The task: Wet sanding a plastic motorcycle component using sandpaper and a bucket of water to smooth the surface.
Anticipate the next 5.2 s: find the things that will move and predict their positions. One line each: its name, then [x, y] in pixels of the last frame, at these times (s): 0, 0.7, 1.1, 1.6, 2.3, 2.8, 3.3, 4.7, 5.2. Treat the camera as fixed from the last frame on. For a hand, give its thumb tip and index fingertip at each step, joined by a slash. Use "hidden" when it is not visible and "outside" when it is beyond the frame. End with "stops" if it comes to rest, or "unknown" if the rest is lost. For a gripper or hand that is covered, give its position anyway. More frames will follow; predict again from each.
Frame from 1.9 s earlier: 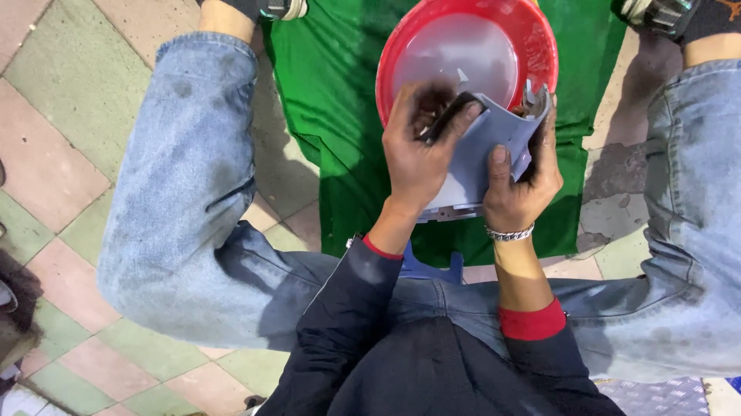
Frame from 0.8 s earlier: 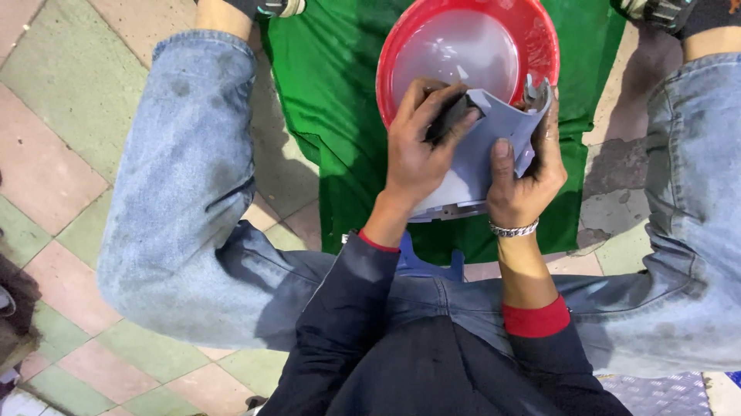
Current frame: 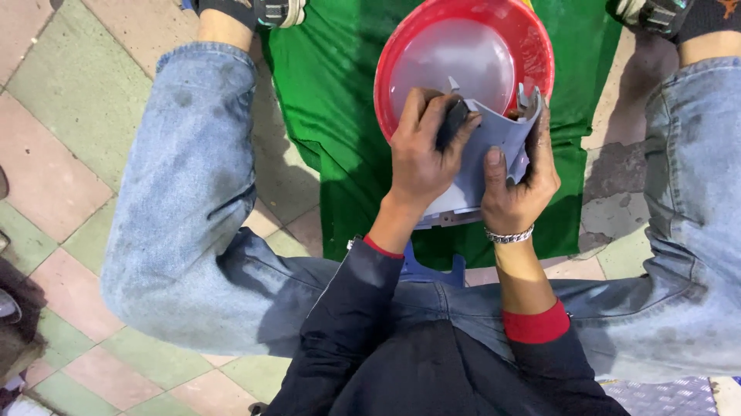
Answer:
grey plastic motorcycle headlight cover: [475, 164] [505, 144] outside outside outside outside outside outside [441, 44]
small dark piece of sandpaper: [454, 121] [339, 72] [428, 106] [526, 28] outside outside [585, 75] [575, 61] hidden
left hand: [482, 114]/[464, 102] [337, 70]/[348, 66] [433, 126]/[401, 95] [532, 2]/outside outside outside [345, 268]/[365, 231] [455, 5]/outside [434, 56]/outside
right hand: [484, 148]/[539, 101] [577, 127]/[654, 84] [658, 51]/[624, 56] [569, 22]/[608, 17] outside outside [605, 79]/[615, 59] [572, 85]/[573, 56] [500, 109]/[496, 103]

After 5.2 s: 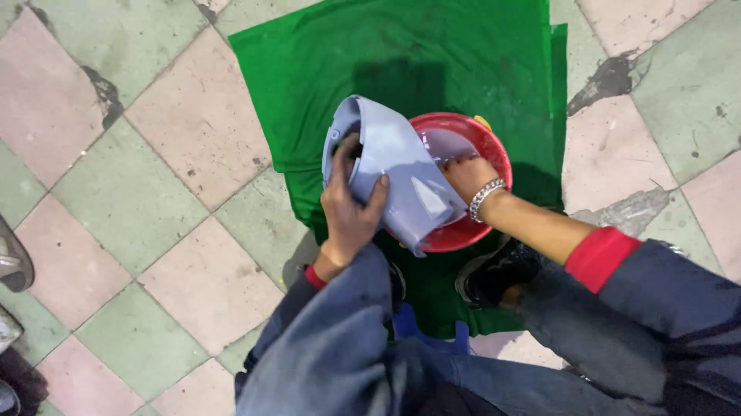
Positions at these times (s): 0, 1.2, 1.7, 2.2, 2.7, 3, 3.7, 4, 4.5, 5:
grey plastic motorcycle headlight cover: [391, 168] [347, 173] [344, 165] [355, 162] [349, 162] [349, 159] [348, 161] [347, 162] [355, 167] [354, 168]
small dark piece of sandpaper: hidden [446, 236] [445, 226] [451, 226] [451, 230] [444, 220] [451, 238] [444, 222] [453, 234] [463, 231]
left hand: [387, 177]/[357, 141] [394, 214]/[383, 176] [395, 214]/[391, 177] [399, 214]/[390, 179] [401, 213]/[396, 180] [400, 214]/[396, 180] [399, 212]/[396, 181] [400, 215]/[397, 182] [405, 212]/[400, 180] [407, 206]/[391, 170]
right hand: [455, 179]/[452, 173] [424, 231]/[434, 226] [419, 216]/[431, 221] [424, 216]/[433, 222] [427, 216]/[437, 222] [422, 210]/[430, 217] [429, 227]/[436, 234] [422, 209]/[429, 217] [431, 221]/[440, 226] [439, 226]/[449, 223]

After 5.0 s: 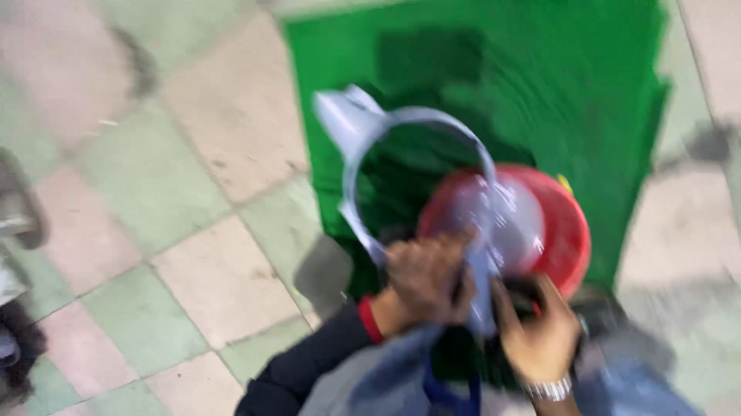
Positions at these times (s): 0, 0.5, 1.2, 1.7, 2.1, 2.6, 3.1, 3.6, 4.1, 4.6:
grey plastic motorcycle headlight cover: [419, 202] [420, 218] [418, 209] [423, 204] stops
small dark piece of sandpaper: [521, 300] [518, 294] [515, 306] [517, 303] [516, 299] [513, 279] [515, 287] [502, 233] [509, 278] [498, 284]
left hand: [471, 265]/[465, 224] [468, 275]/[464, 234] [468, 270]/[468, 228] [469, 271]/[469, 232] [467, 269]/[469, 231] [471, 269]/[474, 232] stops
right hand: [495, 286]/[508, 286] [495, 288]/[507, 284] [490, 288]/[499, 297] [493, 280]/[503, 290] [491, 276]/[500, 286] [490, 264]/[503, 275] [491, 268]/[505, 282] [491, 228]/[496, 224] [506, 274]/[525, 256] [490, 293]/[502, 279]

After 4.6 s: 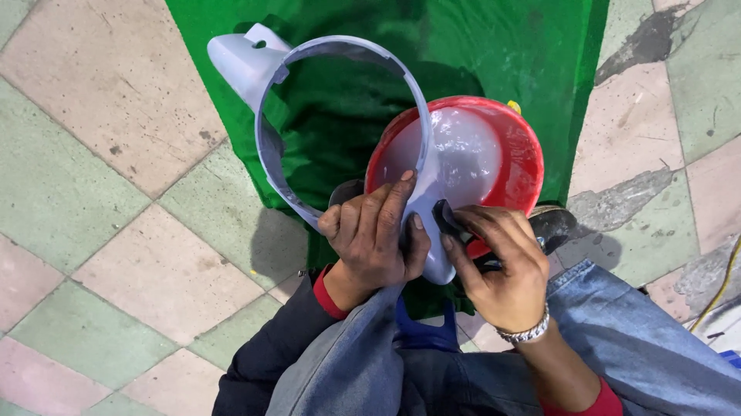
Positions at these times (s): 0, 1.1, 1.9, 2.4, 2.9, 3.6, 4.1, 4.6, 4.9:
grey plastic motorcycle headlight cover: [345, 147] [354, 152] [354, 152] [352, 148] [360, 150] [345, 156] stops
small dark piece of sandpaper: [449, 222] [476, 238] [476, 218] [477, 221] [471, 233] [457, 237] [456, 215] [462, 246] [455, 232]
left hand: [418, 214]/[415, 170] [425, 214]/[413, 173] [429, 207]/[417, 168] [429, 205]/[416, 165] [428, 212]/[418, 170] [405, 198]/[386, 173] stops
right hand: [443, 234]/[453, 217] [465, 246]/[481, 229] [472, 225]/[483, 211] [469, 225]/[478, 213] [463, 233]/[473, 222] [444, 235]/[453, 227] [444, 211]/[452, 201] [453, 248]/[460, 236] [446, 229]/[451, 219]

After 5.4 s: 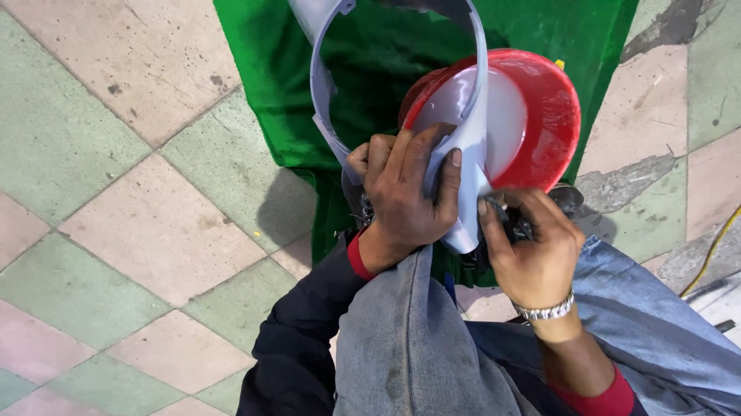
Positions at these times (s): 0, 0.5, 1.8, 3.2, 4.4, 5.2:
small dark piece of sandpaper: [496, 208] [493, 207] [493, 180] [497, 138] [488, 201] [481, 193]
right hand: [481, 199]/[493, 204] [479, 199]/[490, 201] [475, 168]/[484, 171] [498, 140]/[497, 131] [484, 206]/[505, 186] [477, 203]/[494, 197]

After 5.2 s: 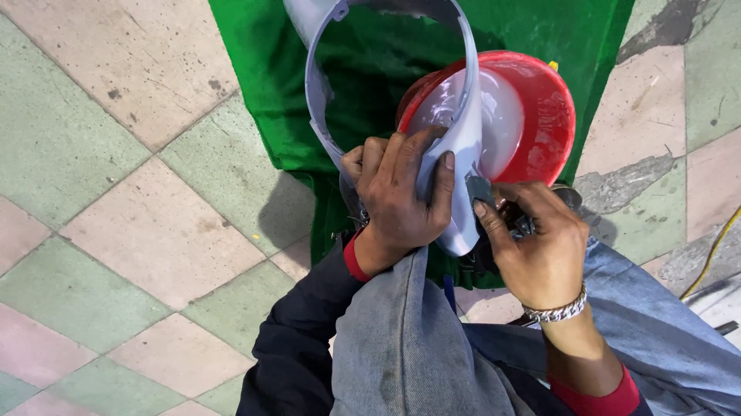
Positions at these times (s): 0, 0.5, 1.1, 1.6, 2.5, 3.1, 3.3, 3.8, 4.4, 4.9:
small dark piece of sandpaper: [480, 193] [512, 199] [501, 212] [507, 205] [504, 206] [493, 209] [492, 205] [493, 211] [494, 215] [489, 188]
right hand: [477, 203]/[493, 197] [508, 213]/[513, 184] [530, 240]/[509, 208] [498, 221]/[505, 186] [495, 216]/[501, 196] [488, 213]/[502, 194] [486, 210]/[498, 197] [482, 207]/[497, 207] [480, 207]/[492, 208] [473, 181]/[486, 182]

